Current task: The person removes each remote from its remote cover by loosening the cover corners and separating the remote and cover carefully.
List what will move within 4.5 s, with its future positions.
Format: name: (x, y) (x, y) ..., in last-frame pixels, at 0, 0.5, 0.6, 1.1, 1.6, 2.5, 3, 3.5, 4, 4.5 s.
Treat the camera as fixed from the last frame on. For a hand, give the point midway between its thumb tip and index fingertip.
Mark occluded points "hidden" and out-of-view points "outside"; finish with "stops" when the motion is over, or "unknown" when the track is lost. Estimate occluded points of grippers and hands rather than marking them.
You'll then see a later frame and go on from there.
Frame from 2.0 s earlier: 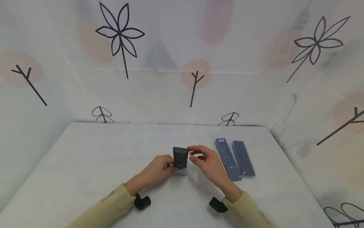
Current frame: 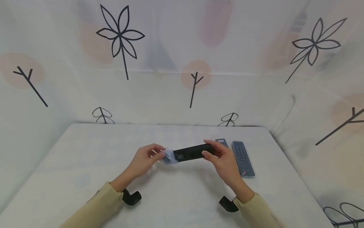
black remote with colored buttons: (191, 153) (190, 158) (190, 158) (190, 160) (191, 161) (192, 161) (192, 161) (192, 163) (192, 162) (192, 158)
translucent silicone remote cover: (169, 156) (166, 158) (166, 158) (166, 159) (167, 160) (164, 160) (163, 160) (162, 161) (162, 158) (163, 156)
left hand: (170, 154) (167, 153) (168, 154) (166, 156) (165, 156) (163, 156) stops
right hand: (208, 148) (205, 157) (206, 157) (206, 158) (207, 159) (208, 159) (208, 160) (208, 161) (208, 164) (211, 166)

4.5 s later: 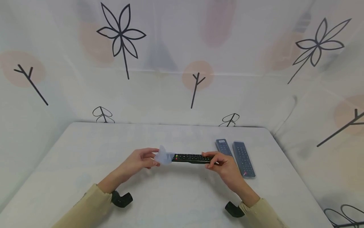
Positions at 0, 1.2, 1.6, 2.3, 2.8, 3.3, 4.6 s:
black remote with colored buttons: (193, 158) (192, 161) (191, 161) (196, 159) (194, 165) (189, 171) (171, 170)
translucent silicone remote cover: (164, 156) (163, 159) (161, 159) (151, 154) (146, 159) (144, 158) (142, 165)
left hand: (163, 157) (160, 155) (158, 155) (148, 151) (145, 155) (140, 155) (141, 166)
right hand: (212, 167) (209, 163) (209, 163) (216, 159) (213, 164) (207, 168) (193, 156)

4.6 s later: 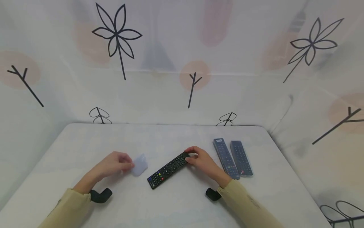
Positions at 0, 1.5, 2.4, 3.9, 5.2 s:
black remote with colored buttons: (169, 170) (156, 167) stops
left hand: (138, 166) (141, 172) stops
right hand: (190, 156) (166, 149) (178, 142) (233, 152) (230, 153)

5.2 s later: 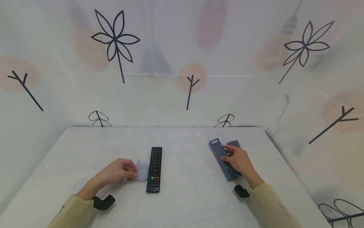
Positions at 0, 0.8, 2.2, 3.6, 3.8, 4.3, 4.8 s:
long black remote: (223, 160) (219, 161) (191, 175) (183, 181) (182, 178) (178, 170) (174, 166)
long translucent silicone remote cover: (223, 160) (219, 161) (191, 175) (183, 181) (182, 178) (178, 170) (174, 166)
left hand: (142, 175) (140, 171) (163, 160) (171, 167) (171, 165) (170, 160) (171, 159)
right hand: (229, 153) (225, 153) (195, 168) (186, 173) (186, 172) (185, 167) (183, 164)

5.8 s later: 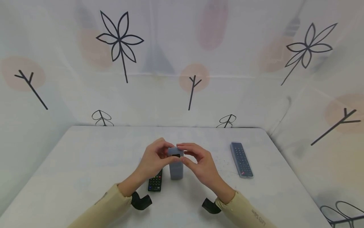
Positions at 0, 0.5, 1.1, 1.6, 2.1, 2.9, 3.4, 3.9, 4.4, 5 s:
right hand: (184, 154) (186, 153) (187, 152) (187, 151) (185, 151) (187, 151) (192, 150) (190, 150) (193, 148) (191, 147)

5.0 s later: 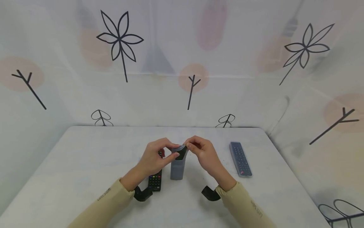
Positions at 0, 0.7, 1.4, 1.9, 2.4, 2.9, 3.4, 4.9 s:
left hand: (184, 152) (185, 154) (184, 152) (183, 151) (179, 150) (178, 149) stops
right hand: (190, 145) (190, 147) (188, 152) (186, 152) (186, 152) (186, 152) (186, 152) (191, 149)

